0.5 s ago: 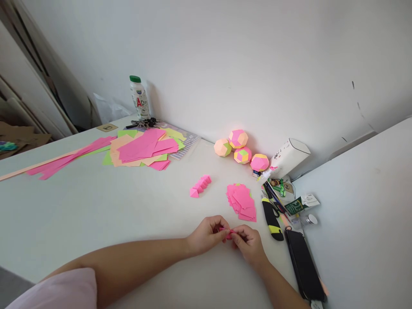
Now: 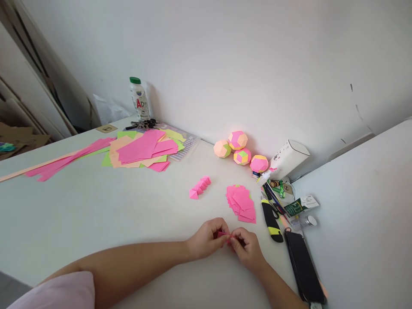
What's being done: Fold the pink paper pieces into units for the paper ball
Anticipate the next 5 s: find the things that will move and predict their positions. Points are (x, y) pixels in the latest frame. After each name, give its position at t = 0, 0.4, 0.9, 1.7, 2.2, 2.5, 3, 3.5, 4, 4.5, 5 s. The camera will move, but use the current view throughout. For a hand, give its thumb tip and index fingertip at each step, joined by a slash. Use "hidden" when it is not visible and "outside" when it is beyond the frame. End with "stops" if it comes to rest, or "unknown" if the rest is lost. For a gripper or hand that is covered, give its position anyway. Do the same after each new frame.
small folded pink paper piece: (227, 237) (226, 239) (229, 243) (229, 228) (229, 228) (230, 229) (228, 231) (227, 236) (227, 240) (228, 236) (228, 236)
left hand: (229, 238)/(225, 238) (229, 240)/(225, 242) (232, 239)/(213, 240) (229, 225)/(224, 236) (229, 225)/(224, 236) (229, 226)/(224, 236) (230, 224)/(226, 237) (229, 225)/(224, 237) (230, 230)/(224, 243) (230, 232)/(232, 245) (230, 239)/(233, 243)
right hand: (230, 238)/(231, 244) (230, 241)/(237, 250) (230, 240)/(233, 251) (233, 240)/(231, 231) (235, 239)/(232, 233) (235, 240)/(232, 235) (231, 239)/(228, 240) (234, 245)/(227, 236) (231, 247)/(223, 243) (229, 238)/(229, 241) (231, 235)/(232, 237)

